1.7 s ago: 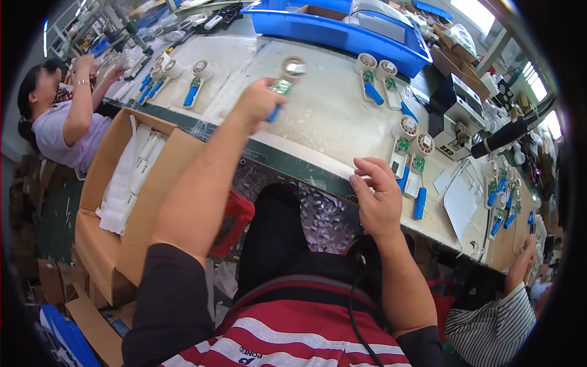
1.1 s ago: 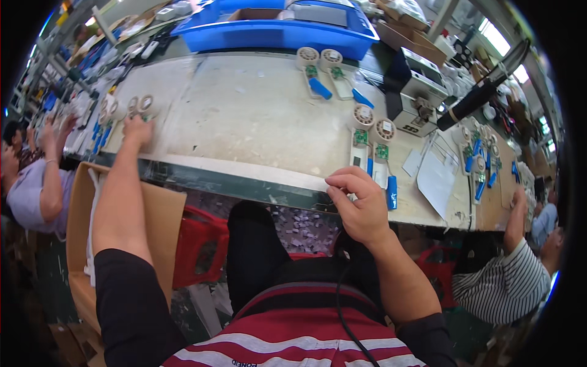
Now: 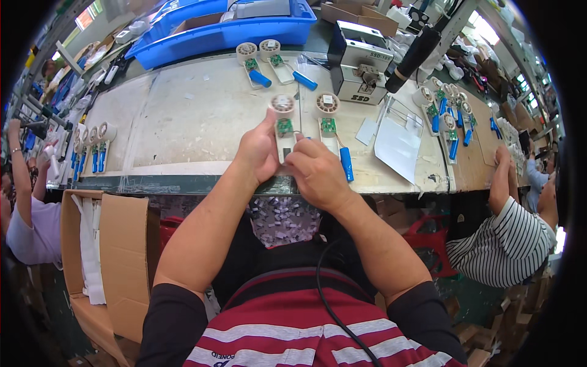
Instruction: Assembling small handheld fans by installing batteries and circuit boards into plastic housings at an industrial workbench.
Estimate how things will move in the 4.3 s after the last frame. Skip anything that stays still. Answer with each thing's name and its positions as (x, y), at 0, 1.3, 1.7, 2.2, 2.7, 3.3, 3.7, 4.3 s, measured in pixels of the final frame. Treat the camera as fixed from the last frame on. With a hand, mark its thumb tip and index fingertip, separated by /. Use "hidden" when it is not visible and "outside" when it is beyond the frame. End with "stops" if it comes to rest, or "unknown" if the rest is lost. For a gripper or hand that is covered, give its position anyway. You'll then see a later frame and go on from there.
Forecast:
white handheld fan with blue battery: (284, 128) (235, 136) (238, 137) (236, 139) (226, 138) (223, 140) (220, 141) (212, 140)
left hand: (272, 111)/(292, 121) (227, 129)/(247, 121) (227, 131)/(248, 123) (228, 133)/(248, 124) (224, 132)/(240, 125) (238, 138)/(242, 125) (235, 135)/(244, 127) (230, 136)/(239, 125)
right hand: (293, 166)/(292, 164) (262, 178)/(254, 159) (262, 180)/(247, 152) (259, 169)/(251, 148) (257, 167)/(254, 150) (252, 164)/(251, 149) (255, 167)/(254, 161) (248, 178)/(242, 165)

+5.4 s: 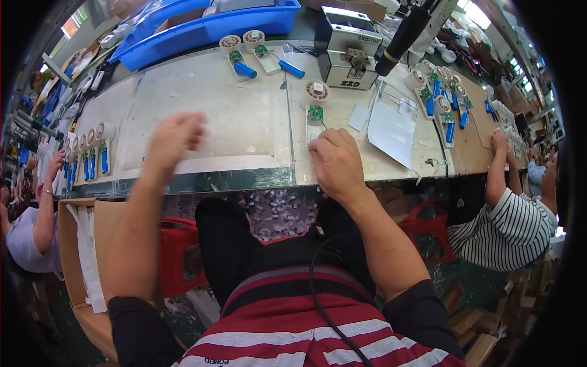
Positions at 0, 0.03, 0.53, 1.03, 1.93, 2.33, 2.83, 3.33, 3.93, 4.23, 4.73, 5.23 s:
white handheld fan with blue battery: (316, 114) (315, 114) (279, 126) (282, 128) (257, 126) (257, 129) (256, 126) (252, 124) (251, 126) (250, 126) (248, 127) (244, 127)
left hand: (197, 115)/(204, 123) (213, 116)/(222, 126) (261, 121)/(287, 123) (263, 121)/(289, 122) (239, 121)/(264, 117) (242, 124)/(264, 123) (238, 124)/(261, 117) (257, 132)/(264, 118) (254, 133)/(266, 125) (252, 130)/(265, 125) (251, 129)/(264, 125) (248, 127)/(260, 122)
right hand: (314, 153)/(313, 150) (312, 154)/(311, 151) (281, 173)/(277, 169) (280, 156)/(282, 155) (299, 165)/(302, 158) (286, 169)/(287, 153) (271, 164)/(276, 153) (268, 162)/(276, 151) (273, 165)/(272, 158) (273, 161)/(271, 155) (270, 158)/(269, 155) (263, 161)/(264, 157)

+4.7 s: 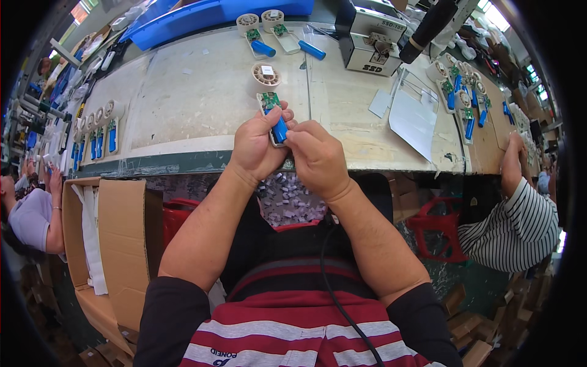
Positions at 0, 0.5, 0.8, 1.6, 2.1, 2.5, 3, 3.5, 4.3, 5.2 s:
white handheld fan with blue battery: (270, 103) (266, 102) (267, 106) (149, 101) (116, 122) stops
white handheld fan with blue battery: (253, 35) (253, 35) (253, 35) (253, 35) (253, 35) (255, 59) (253, 99) (230, 106) (234, 98) (234, 98)
white handheld fan with blue battery: (280, 30) (280, 30) (280, 30) (280, 30) (280, 30) (280, 30) (280, 30) (282, 38) (297, 86) (297, 86)
grey adhesive foam pad: (378, 108) (378, 108) (378, 108) (378, 108) (378, 108) (378, 108) (378, 108) (378, 108) (363, 110) (385, 106)
grey square adhesive pad: (382, 97) (382, 97) (382, 97) (382, 97) (382, 97) (382, 97) (382, 97) (382, 97) (353, 112) (353, 112)
left hand: (272, 106)/(285, 103) (269, 105)/(281, 101) (274, 114)/(282, 101) (161, 103)/(147, 104) (124, 124)/(108, 122) (210, 75)/(214, 86) (247, 92)/(248, 90) (225, 102)/(212, 92) (329, 132)/(328, 124) (355, 107)/(350, 102)
right hand: (291, 138)/(290, 134) (284, 141)/(285, 136) (285, 144)/(288, 138) (289, 145)/(290, 133) (260, 61)/(270, 51) (264, 80)/(271, 74) (296, 127)/(298, 119) (290, 71)/(287, 69) (381, 110)/(377, 105) (392, 105)/(391, 98)

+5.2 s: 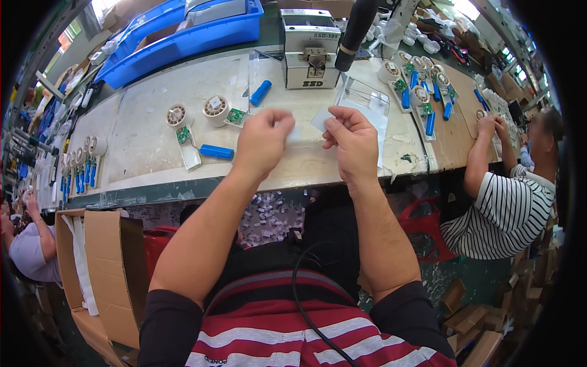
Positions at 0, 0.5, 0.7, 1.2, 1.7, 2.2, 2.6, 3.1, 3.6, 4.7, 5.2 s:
grey adhesive foam pad: (323, 119) (307, 141) (298, 147) (298, 152) (300, 155) (300, 155) (302, 159) (273, 152) (262, 157) (196, 183) (166, 191)
grey square adhesive pad: (293, 131) (296, 118) stops
left hand: (293, 126)/(291, 121) (309, 157)/(306, 129) (302, 162)/(299, 135) (298, 166)/(297, 141) (302, 169)/(301, 143) (302, 168)/(300, 143) (302, 172)/(301, 144) (270, 164)/(279, 136) (259, 169)/(263, 136) (184, 182)/(183, 182) (153, 193)/(154, 191)
right hand: (328, 118)/(327, 110) (317, 135)/(317, 130) (310, 146)/(309, 145) (311, 166)/(311, 166) (311, 166)/(310, 167) (310, 168)/(310, 169) (310, 168)/(311, 171) (322, 163)/(322, 166) (284, 156)/(287, 153) (209, 179)/(208, 176) (200, 151)/(201, 148)

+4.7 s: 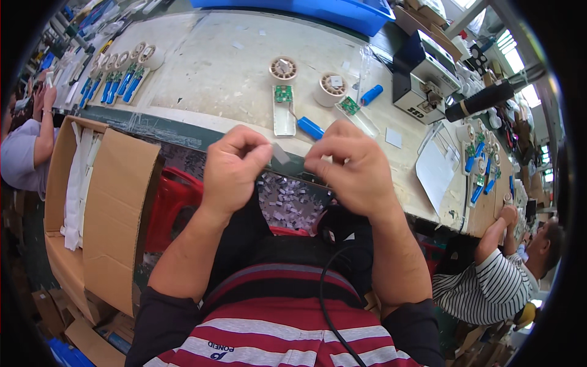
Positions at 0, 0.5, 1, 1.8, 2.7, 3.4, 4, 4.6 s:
white handheld fan with blue battery: (349, 106) (349, 106) (349, 106) (349, 106) (349, 106) (338, 111) (340, 112) (348, 109)
grey adhesive foam pad: (280, 154) (229, 145) (232, 145) (321, 156) (394, 142) (355, 132) hidden hidden
left hand: (268, 148)/(267, 148) (215, 141)/(216, 140) (219, 140)/(220, 139) (310, 159)/(309, 158) (342, 112)/(346, 82) (323, 95)/(348, 89) (325, 93)/(349, 90) (312, 79)/(327, 54)
right hand: (312, 162)/(312, 159) (295, 121)/(296, 118) (290, 123)/(289, 121) (327, 159)/(328, 156) (392, 150)/(394, 148) (359, 134)/(357, 133) (351, 135)/(350, 137) (353, 144)/(350, 141)

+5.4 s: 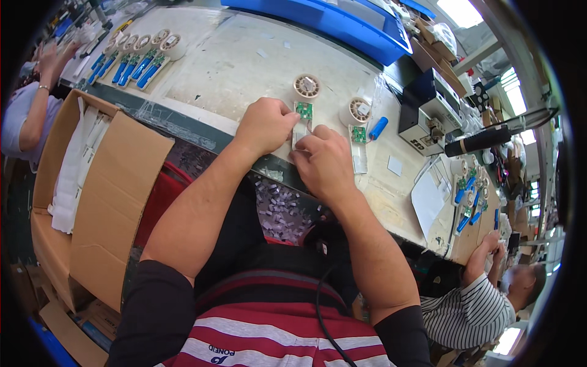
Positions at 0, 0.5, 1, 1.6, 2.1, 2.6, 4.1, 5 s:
white handheld fan with blue battery: (304, 112) (302, 111) (301, 110) (304, 111) (306, 114) (309, 116) (322, 149) (309, 157)
left hand: (295, 115)/(288, 121) (297, 117)/(290, 122) (299, 116)/(291, 122) (301, 116)/(292, 122) (306, 119)/(294, 124) (308, 114)/(293, 115) (304, 125)/(315, 121) (308, 174)/(308, 138)
right hand: (296, 153)/(302, 152) (306, 140)/(309, 146) (307, 137)/(312, 134) (312, 136)/(317, 137) (318, 165)/(321, 165) (338, 165)/(342, 158) (307, 189)/(312, 166) (310, 192)/(318, 184)

